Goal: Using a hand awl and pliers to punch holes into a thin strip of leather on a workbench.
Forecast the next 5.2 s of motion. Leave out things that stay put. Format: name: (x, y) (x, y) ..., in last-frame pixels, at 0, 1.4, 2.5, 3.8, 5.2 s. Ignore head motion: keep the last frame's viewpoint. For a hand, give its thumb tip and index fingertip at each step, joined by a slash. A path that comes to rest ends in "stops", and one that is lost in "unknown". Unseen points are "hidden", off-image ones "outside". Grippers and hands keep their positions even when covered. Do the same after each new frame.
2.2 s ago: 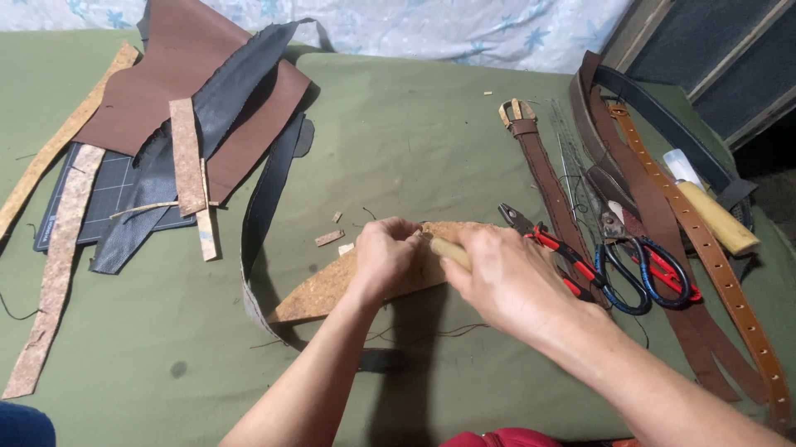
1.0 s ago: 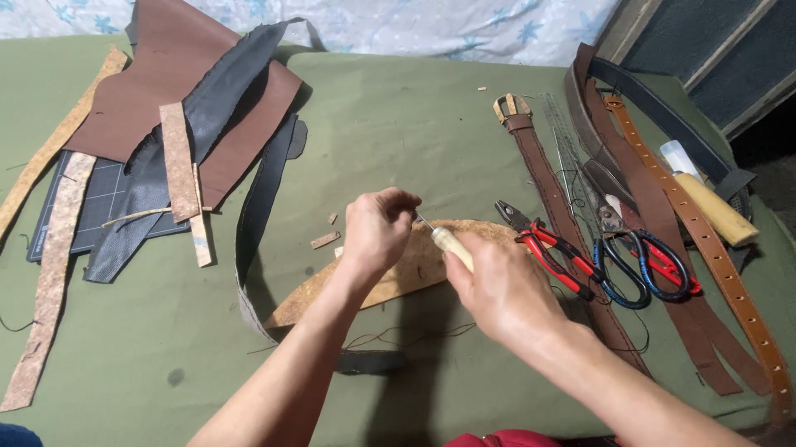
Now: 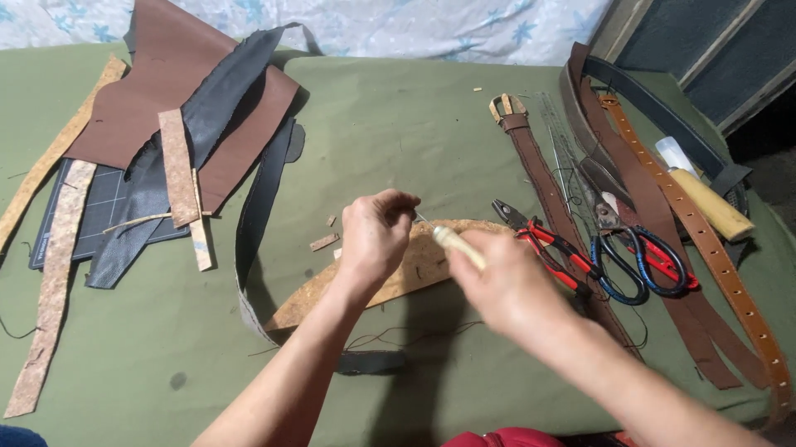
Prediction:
wooden-handled awl: (453, 242) (457, 209) (454, 243) (464, 255) (462, 245)
short thin tan leather strip: (412, 211) (347, 224) (353, 254) (360, 259) (362, 266)
left hand: (405, 211)/(420, 199) (422, 190)/(439, 176) (427, 224)/(440, 217) (433, 231)/(450, 224) (432, 225)/(444, 215)
right hand: (449, 248)/(451, 253) (465, 220)/(459, 226) (453, 245)/(448, 250) (457, 269)/(465, 270) (465, 244)/(454, 259)

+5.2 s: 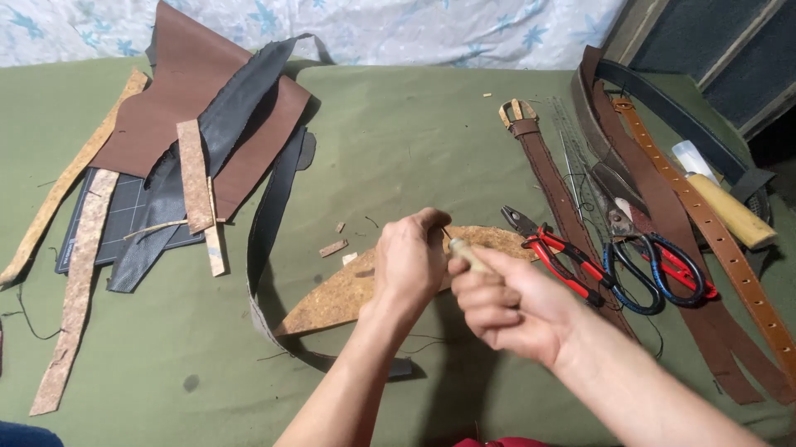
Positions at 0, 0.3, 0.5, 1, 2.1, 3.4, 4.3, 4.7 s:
wooden-handled awl: (464, 253) (465, 262) (463, 265) (461, 266) (466, 218) (464, 228) (469, 243) (462, 222)
short thin tan leather strip: (366, 273) (363, 280) (362, 281) (362, 277) (420, 157) (421, 182) (424, 204) (430, 193)
left hand: (436, 233)/(448, 223) (431, 238)/(444, 225) (428, 237)/(441, 226) (426, 232)/(440, 223) (419, 157)/(425, 164) (420, 192)/(426, 190) (422, 211)/(425, 208) (427, 202)/(428, 202)
right hand: (467, 252)/(456, 267) (456, 274)/(479, 292) (467, 261)/(457, 282) (459, 259)/(461, 289) (463, 203)/(445, 228) (465, 220)/(451, 244) (457, 251)/(468, 244) (477, 223)/(469, 224)

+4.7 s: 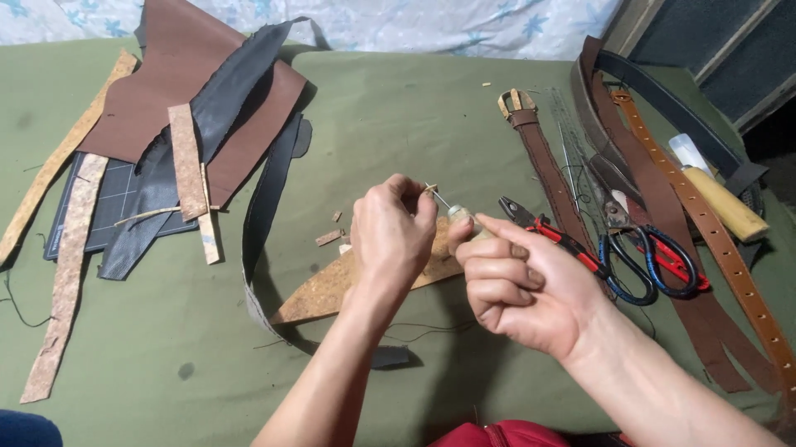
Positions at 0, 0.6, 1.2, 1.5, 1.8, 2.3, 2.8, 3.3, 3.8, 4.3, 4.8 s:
wooden-handled awl: (461, 220) (479, 250) (490, 239) (495, 253) (491, 235) (471, 193) (489, 191) (498, 197) (484, 206) (484, 235) (487, 241)
short thin tan leather strip: (428, 189) (426, 198) (406, 193) (402, 194) (373, 184) (397, 185) (407, 180) (407, 177) (381, 172) (384, 154) (424, 144)
left hand: (425, 198)/(426, 197) (425, 204)/(432, 196) (397, 197)/(411, 194) (402, 197)/(411, 184) (359, 158)/(353, 142) (359, 171)/(355, 164) (374, 164)/(362, 152) (400, 170)/(368, 142) (398, 181)/(380, 156) (380, 157)/(387, 142) (381, 133)/(401, 120)
right hand: (476, 221)/(468, 223) (473, 254)/(481, 258) (491, 221)/(472, 243) (484, 234)/(472, 255) (466, 249)/(471, 227) (441, 209)/(442, 195) (450, 203)/(457, 204) (451, 207)/(461, 209) (448, 217)/(447, 213) (488, 241)/(490, 229) (491, 134)/(478, 140)

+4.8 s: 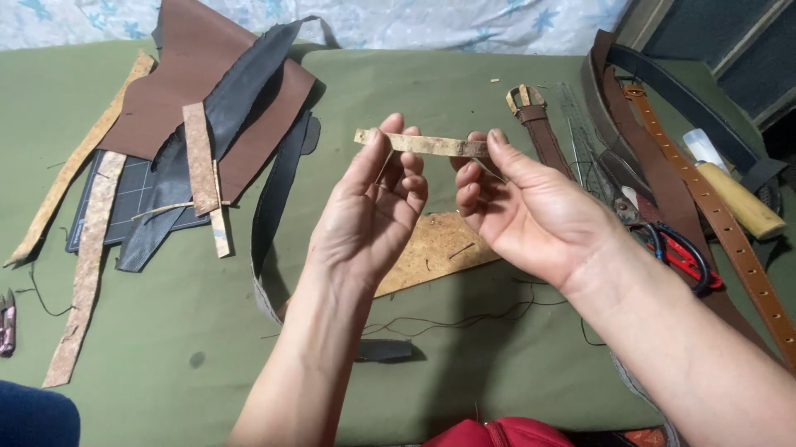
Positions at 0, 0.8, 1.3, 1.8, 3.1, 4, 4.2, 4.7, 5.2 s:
short thin tan leather strip: (423, 145) (425, 170) (427, 172) (431, 180) (425, 186) (437, 190) (439, 194) (442, 195) (439, 202)
left hand: (379, 134)/(401, 121) (393, 138)/(413, 130) (398, 144)/(408, 123) (404, 173)/(400, 130) (411, 172)/(403, 126) (414, 181)/(409, 146) (413, 184)/(412, 151) (412, 181)/(417, 156) (405, 176)/(430, 184)
right hand: (489, 135)/(477, 140) (454, 135)/(441, 123) (450, 148)/(438, 126) (448, 160)/(438, 144) (456, 178)/(446, 175) (463, 176)/(450, 180) (461, 184)/(449, 186) stops

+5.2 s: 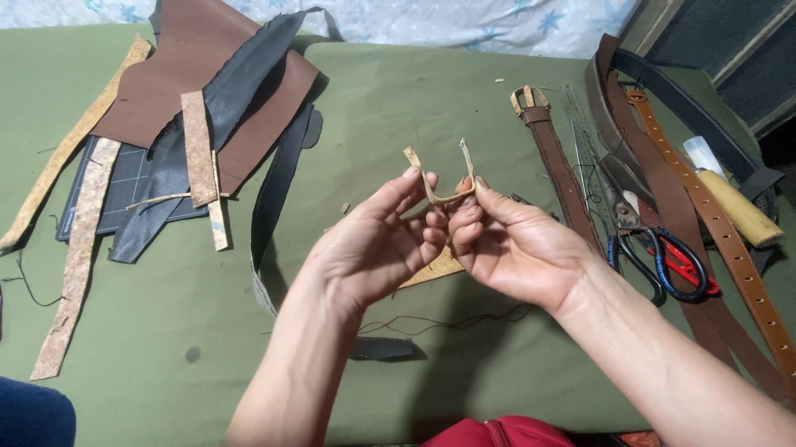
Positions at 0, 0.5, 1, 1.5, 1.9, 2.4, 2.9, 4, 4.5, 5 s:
short thin tan leather strip: (449, 199) (449, 202) (459, 196) (444, 197) (442, 197) (447, 204) (441, 213) (439, 239) (456, 221) (453, 237)
left hand: (417, 171)/(441, 180) (423, 176)/(440, 195) (439, 177)/(451, 194) (415, 172)/(436, 187) (412, 167)/(434, 183) (429, 164)/(435, 175) (441, 181)/(428, 170) (447, 176)/(440, 176) (449, 187)/(448, 189) (451, 198)/(458, 194)
right hand: (473, 183)/(463, 186) (473, 184)/(463, 186) (474, 181)/(460, 182) (470, 180)/(455, 187) (470, 183)/(455, 188) (475, 185)/(460, 188) (462, 188)/(455, 201) (452, 206)/(447, 210) (477, 190)/(468, 199) (469, 198)/(465, 199)

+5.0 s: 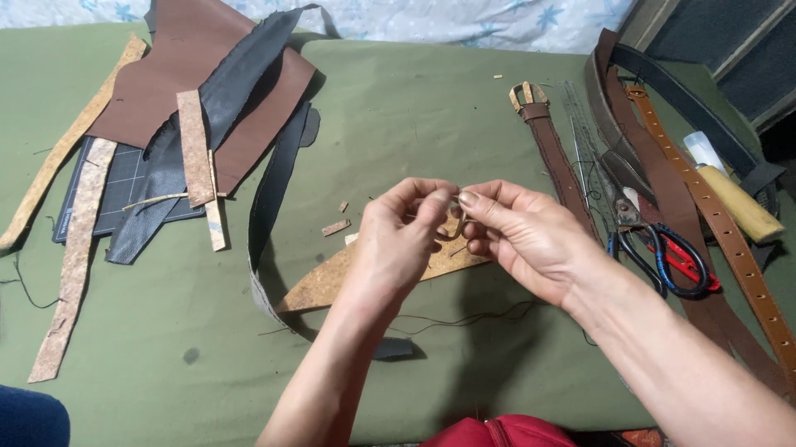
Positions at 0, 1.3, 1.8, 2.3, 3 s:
short thin tan leather strip: (450, 236) (465, 235) (458, 185) (454, 194) (451, 194)
left hand: (447, 197)/(455, 192) (455, 217)/(463, 218) (444, 168)/(433, 163) (437, 174)/(433, 159) (438, 185)/(423, 157)
right hand: (465, 197)/(462, 197) (476, 206)/(472, 211) (486, 165)/(477, 160) (472, 170)/(465, 173) (470, 172)/(466, 175)

